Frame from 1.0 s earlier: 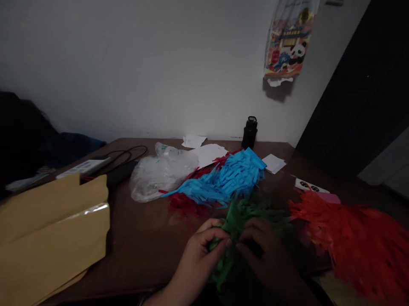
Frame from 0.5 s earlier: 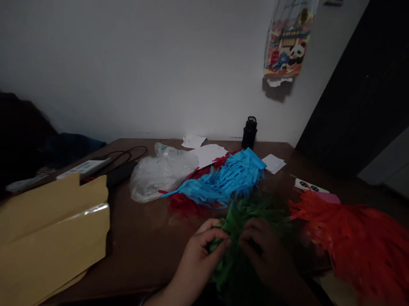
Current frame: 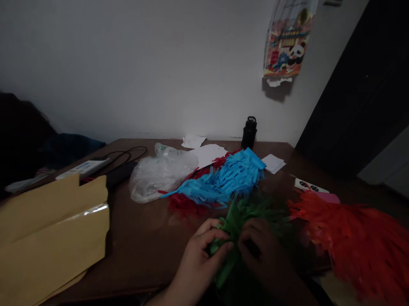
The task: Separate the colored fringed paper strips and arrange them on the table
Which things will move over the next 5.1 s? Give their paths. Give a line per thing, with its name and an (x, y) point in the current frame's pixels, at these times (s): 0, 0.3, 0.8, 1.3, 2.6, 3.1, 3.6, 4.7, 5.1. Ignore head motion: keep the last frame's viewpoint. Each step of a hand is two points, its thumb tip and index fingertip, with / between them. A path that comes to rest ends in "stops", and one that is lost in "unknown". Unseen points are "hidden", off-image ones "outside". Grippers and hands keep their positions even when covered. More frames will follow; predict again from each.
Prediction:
green fringed paper sheet: (252, 238) (251, 234) (248, 242) (243, 255) (346, 284) (344, 295) outside (197, 248) (211, 241)
green fringed paper bundle: (230, 234) (230, 231) (233, 228) (231, 229) (233, 170) (297, 185) (290, 185) stops
left hand: (231, 244)/(231, 246) (224, 241)/(228, 249) (225, 252)/(231, 255) (216, 240)/(221, 241) (242, 130)/(233, 136) (316, 157)/(305, 146) (293, 277)/(323, 286) (123, 251)/(155, 222) (201, 276)/(205, 274)
right hand: (243, 242)/(242, 249) (248, 242)/(245, 250) (245, 237)/(238, 220) (257, 217)/(247, 211) outside/(386, 290) unknown

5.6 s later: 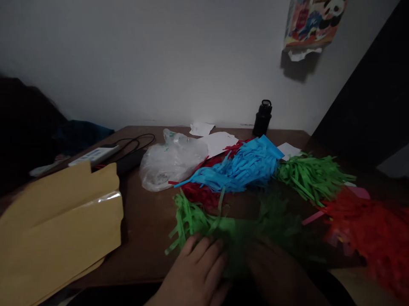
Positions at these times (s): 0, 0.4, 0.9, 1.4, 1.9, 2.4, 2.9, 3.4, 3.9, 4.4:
green fringed paper sheet: (235, 238) (235, 234) (235, 236) (232, 227) (231, 235) (231, 240) (230, 239) (229, 237) (235, 237) (233, 235)
left hand: (229, 278)/(231, 262) (219, 261)/(224, 266) (216, 257)/(224, 264) (216, 257)/(228, 248) (220, 265)/(223, 269) (218, 271)/(217, 282) (213, 267)/(215, 281) (213, 264)/(217, 277) (218, 263)/(217, 275) (218, 267)/(224, 277)
right hand: (261, 268)/(244, 262) (265, 267)/(245, 253) (257, 267)/(248, 257) (258, 248)/(242, 238) (253, 271)/(237, 257) (257, 268)/(245, 265) (256, 265)/(242, 268) (255, 268)/(243, 261) (266, 266)/(257, 274) (252, 260)/(244, 269)

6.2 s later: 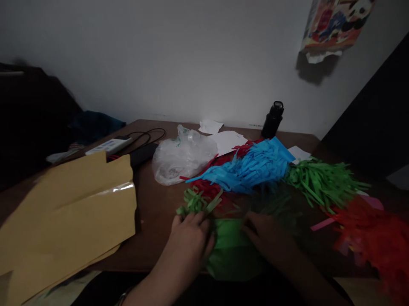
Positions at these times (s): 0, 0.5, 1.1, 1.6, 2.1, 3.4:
left hand: (210, 232)/(209, 235) (202, 226)/(211, 212) (217, 242)/(219, 245) (216, 220)/(217, 220) (224, 228)/(227, 224) (224, 238)/(226, 240)
right hand: (246, 227)/(246, 228) (246, 241)/(239, 243) (258, 245)/(246, 244) (255, 223)/(256, 230) (244, 230)/(242, 240) (239, 229)/(240, 241)

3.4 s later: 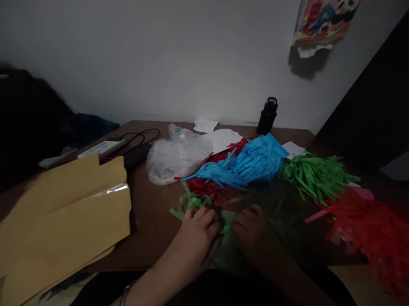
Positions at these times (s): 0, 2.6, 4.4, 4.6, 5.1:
green fringed paper sheet: (227, 234) (229, 238) (220, 217) (215, 223) (209, 228)
left hand: (219, 234)/(221, 237) (221, 230)/(227, 237) (176, 168)/(176, 172) (192, 209)/(192, 210) (200, 240)/(199, 240)
right hand: (234, 225)/(235, 237) (265, 252)/(242, 238) (211, 236)/(210, 223) (220, 225)/(217, 225) (214, 240)/(216, 250)

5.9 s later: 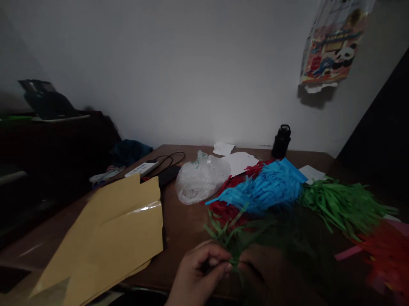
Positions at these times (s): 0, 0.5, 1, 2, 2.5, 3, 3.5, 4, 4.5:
green fringed paper sheet: (236, 252) (235, 245) (257, 246) (263, 257) (259, 252) (261, 250) (262, 253) (262, 248) (257, 247)
left hand: (230, 265)/(231, 265) (224, 267)/(234, 275) (201, 187)/(198, 174) unknown
right hand: (242, 264)/(242, 273) (234, 266)/(240, 280) (284, 246)/(276, 233) outside/(286, 300) (301, 301)/(278, 287) (294, 299)/(275, 287) (288, 256)/(282, 262) (286, 252)/(283, 261) (288, 253)/(287, 265)

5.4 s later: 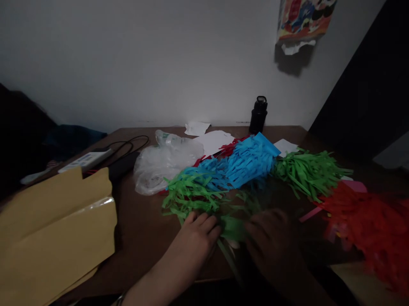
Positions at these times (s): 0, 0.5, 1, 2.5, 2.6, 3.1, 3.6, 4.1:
green fringed paper sheet: (231, 227) (226, 240) (233, 234) (236, 239) (237, 239) (239, 241) (236, 239) (235, 240)
left hand: (216, 236)/(216, 239) (182, 222)/(188, 227) (229, 264)/(237, 259) (227, 248)/(226, 258) (226, 249)/(227, 257) (221, 236)/(222, 242) (228, 249)/(234, 249) (226, 244)/(231, 250)
right hand: (248, 229)/(243, 229) (255, 256)/(241, 247) (257, 262)/(242, 251) (247, 245)/(244, 249) (252, 243)/(249, 252) (263, 230)/(263, 239) (245, 239)/(241, 248) (243, 236)/(241, 246)

